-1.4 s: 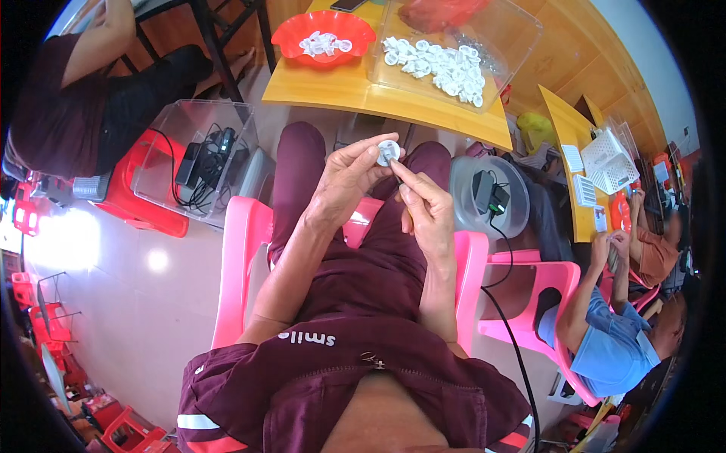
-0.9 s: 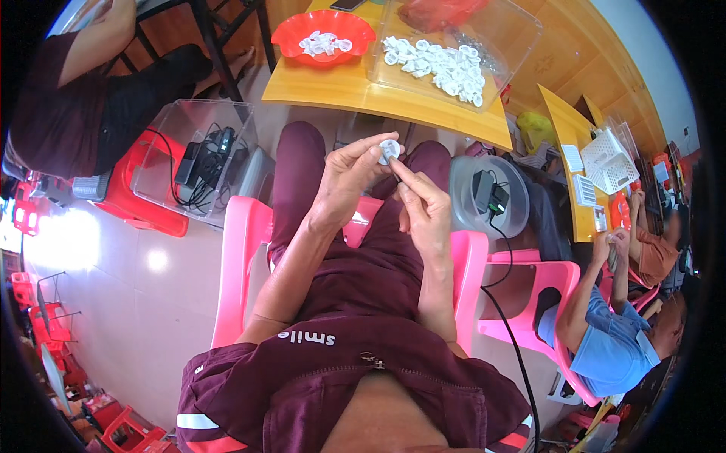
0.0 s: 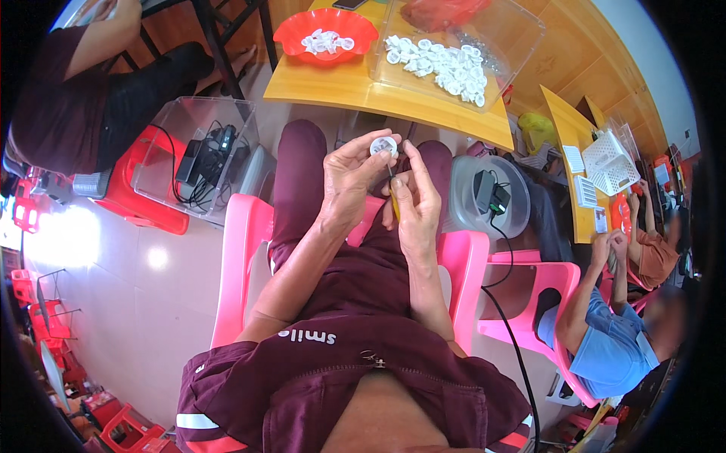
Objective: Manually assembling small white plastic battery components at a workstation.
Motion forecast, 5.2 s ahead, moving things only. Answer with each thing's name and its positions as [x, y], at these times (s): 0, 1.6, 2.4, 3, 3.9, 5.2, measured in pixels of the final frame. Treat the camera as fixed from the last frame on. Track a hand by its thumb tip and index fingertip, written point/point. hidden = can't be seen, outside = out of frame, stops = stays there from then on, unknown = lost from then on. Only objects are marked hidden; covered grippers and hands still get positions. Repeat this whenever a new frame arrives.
round white plastic battery cap: [383, 148] [384, 157] [385, 156] [383, 156] [387, 158] [345, 96]
small yellow and black screwdriver: [392, 193] [399, 188] [401, 183] [398, 185] [404, 183] [409, 171]
left hand: [387, 154]/[387, 129] [386, 159]/[390, 141] [386, 159]/[390, 142] [389, 158]/[389, 141] [380, 156]/[393, 146] [337, 89]/[347, 86]
right hand: [396, 180]/[400, 149] [398, 183]/[398, 156] [403, 186]/[401, 157] [397, 184]/[398, 156] [405, 186]/[401, 161] [412, 175]/[407, 163]

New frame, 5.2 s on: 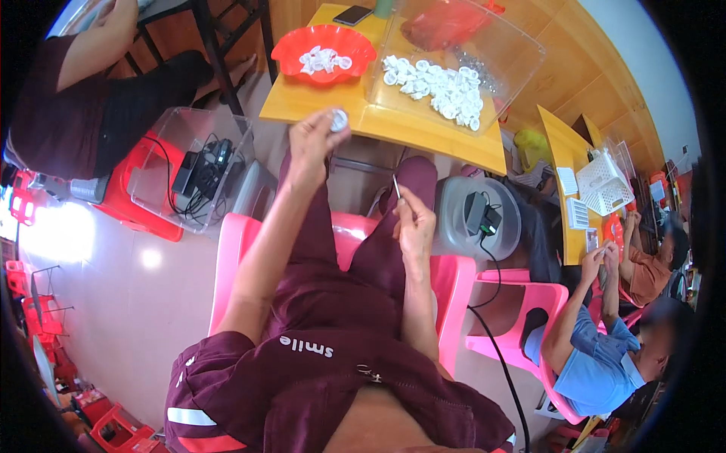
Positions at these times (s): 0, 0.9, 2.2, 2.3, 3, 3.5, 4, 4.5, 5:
small yellow and black screwdriver: [398, 195] [382, 188] hidden hidden hidden hidden hidden [423, 228] [437, 192]
round white plastic battery cap: hidden hidden hidden hidden hidden [422, 86] [417, 96] [392, 104] [393, 130]
left hand: [330, 113]/[340, 110] [410, 90]/[413, 85] [421, 99]/[422, 90] [421, 99]/[420, 90] [413, 91]/[418, 79] [419, 91]/[422, 79] [419, 103]/[420, 89] [393, 108]/[393, 93] [384, 123]/[392, 119]
right hand: [401, 200]/[397, 187] [376, 187]/[385, 171] [386, 260]/[379, 263] [386, 258]/[381, 261] [389, 240]/[378, 246] [385, 246]/[387, 246] [388, 242]/[390, 246] [417, 219]/[423, 229] [441, 190]/[437, 186]

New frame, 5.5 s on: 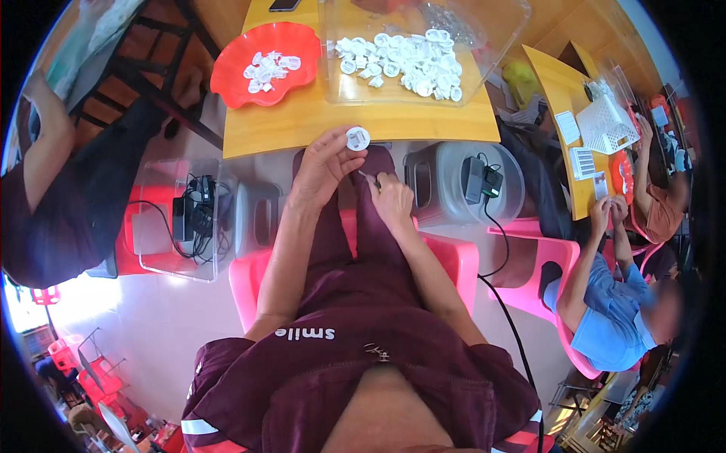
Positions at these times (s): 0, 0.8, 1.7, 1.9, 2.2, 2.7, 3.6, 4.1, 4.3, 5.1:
small yellow and black screwdriver: [375, 182] [394, 166] [412, 216] [428, 220] [393, 224] [392, 244] [436, 185] [405, 176] [404, 172] [408, 168]
round white plastic battery cap: [357, 138] [343, 142] [347, 143] [343, 143] [341, 144] [337, 146] [362, 150] [374, 151] [376, 148] [385, 161]
left hand: [339, 134]/[354, 125] [325, 138]/[340, 130] stops
right hand: [371, 178]/[381, 183] [375, 166]/[394, 167] [389, 228]/[405, 204] [407, 219]/[416, 211] [381, 220]/[389, 203] [388, 255]/[385, 246] [426, 177]/[434, 166] [399, 179]/[398, 153] [397, 177]/[398, 151] [387, 178]/[389, 141]

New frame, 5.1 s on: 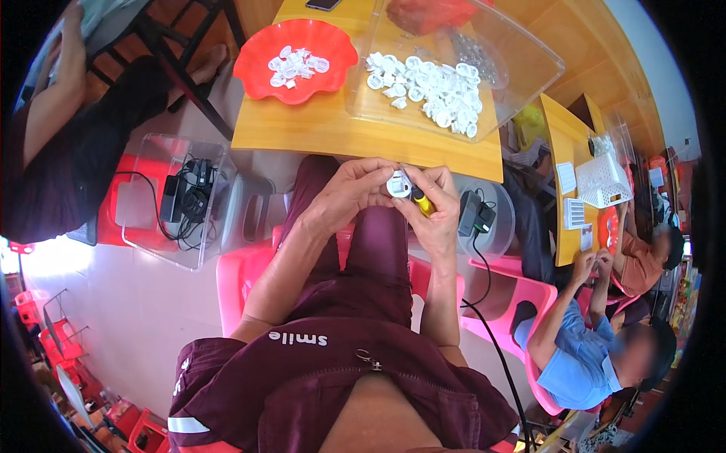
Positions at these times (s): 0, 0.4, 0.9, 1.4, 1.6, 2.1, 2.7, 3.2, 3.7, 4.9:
round white plastic battery cap: [398, 185] [402, 170] [405, 171] stops
left hand: [385, 168]/[401, 168] [388, 168]/[399, 154] [395, 180]/[404, 160] [396, 175]/[405, 161] [397, 175]/[406, 162] [401, 176]/[411, 164] [400, 176]/[410, 164] [400, 175]/[409, 162] [404, 173]/[415, 157] [412, 176]/[415, 156]
right hand: [396, 202]/[407, 167] [415, 199]/[417, 171] [412, 201]/[411, 176] [410, 202]/[410, 177] [412, 202]/[412, 177] [415, 203]/[414, 180] [410, 203]/[410, 177] [410, 200]/[411, 174] [413, 200]/[413, 175] [413, 200]/[423, 170]

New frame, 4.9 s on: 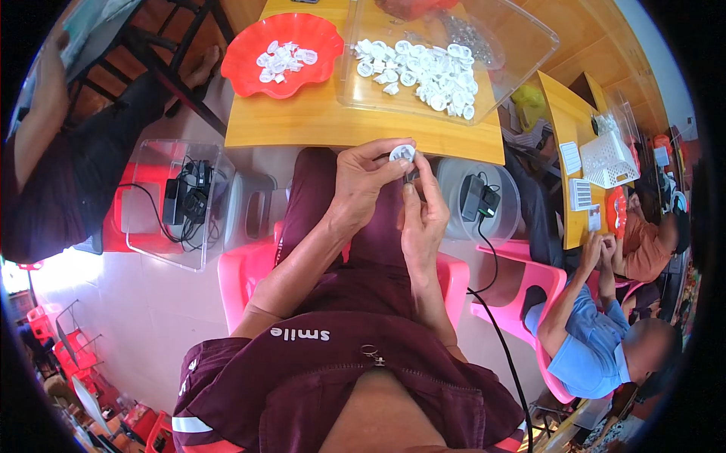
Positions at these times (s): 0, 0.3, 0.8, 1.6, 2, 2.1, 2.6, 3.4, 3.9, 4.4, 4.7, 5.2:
small yellow and black screwdriver: [408, 181] [408, 184] [407, 184] [408, 186] [408, 188] [408, 188] [409, 188] [406, 186] [406, 187] [399, 182] [394, 181] [381, 193]
round white plastic battery cap: [402, 156] [396, 158] [396, 156] [396, 158] [396, 159] [397, 159] [398, 161] [393, 160] [393, 160] [387, 159] [292, 72] hidden
right hand: [410, 187]/[417, 155] [404, 188]/[411, 158] [404, 191]/[410, 161] [406, 192]/[411, 161] [405, 193]/[411, 161] [405, 192]/[411, 161] [405, 192]/[410, 165] [404, 191]/[408, 164] [403, 192]/[407, 166] [395, 186]/[400, 162] [395, 187]/[399, 168] [381, 192]/[380, 183]

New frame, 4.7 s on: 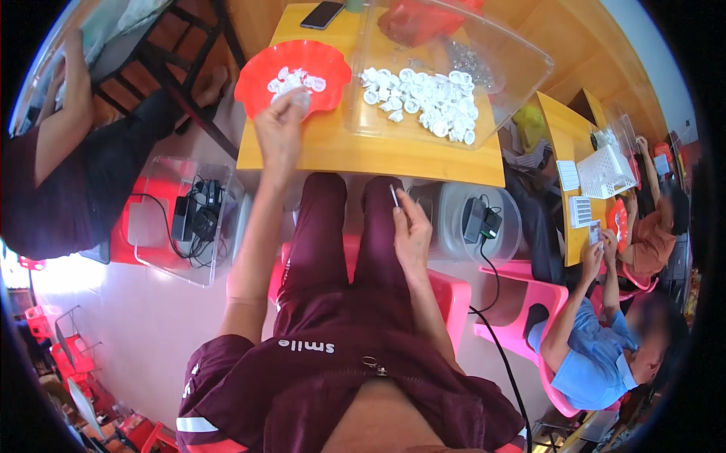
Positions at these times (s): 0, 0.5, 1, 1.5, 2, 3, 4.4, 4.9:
small yellow and black screwdriver: [397, 204] [385, 216] [388, 222] [390, 210] [425, 182] [419, 197] hidden [410, 202]
round white plastic battery cap: [396, 116] [396, 116] [394, 113] [386, 127] [403, 177] [408, 174] [399, 175] [399, 171]
left hand: [303, 102]/[304, 91] [374, 120]/[372, 108] [391, 121]/[388, 116] [386, 135]/[381, 131] [402, 187]/[400, 166] [397, 175]/[407, 161] [394, 182]/[400, 163] [389, 169]/[401, 158]
right hand: [398, 209]/[401, 191] [385, 214]/[384, 206] [385, 214]/[384, 207] [391, 214]/[387, 208] [410, 179]/[413, 170] [419, 203]/[421, 177] [413, 212]/[402, 184] [412, 207]/[408, 182]

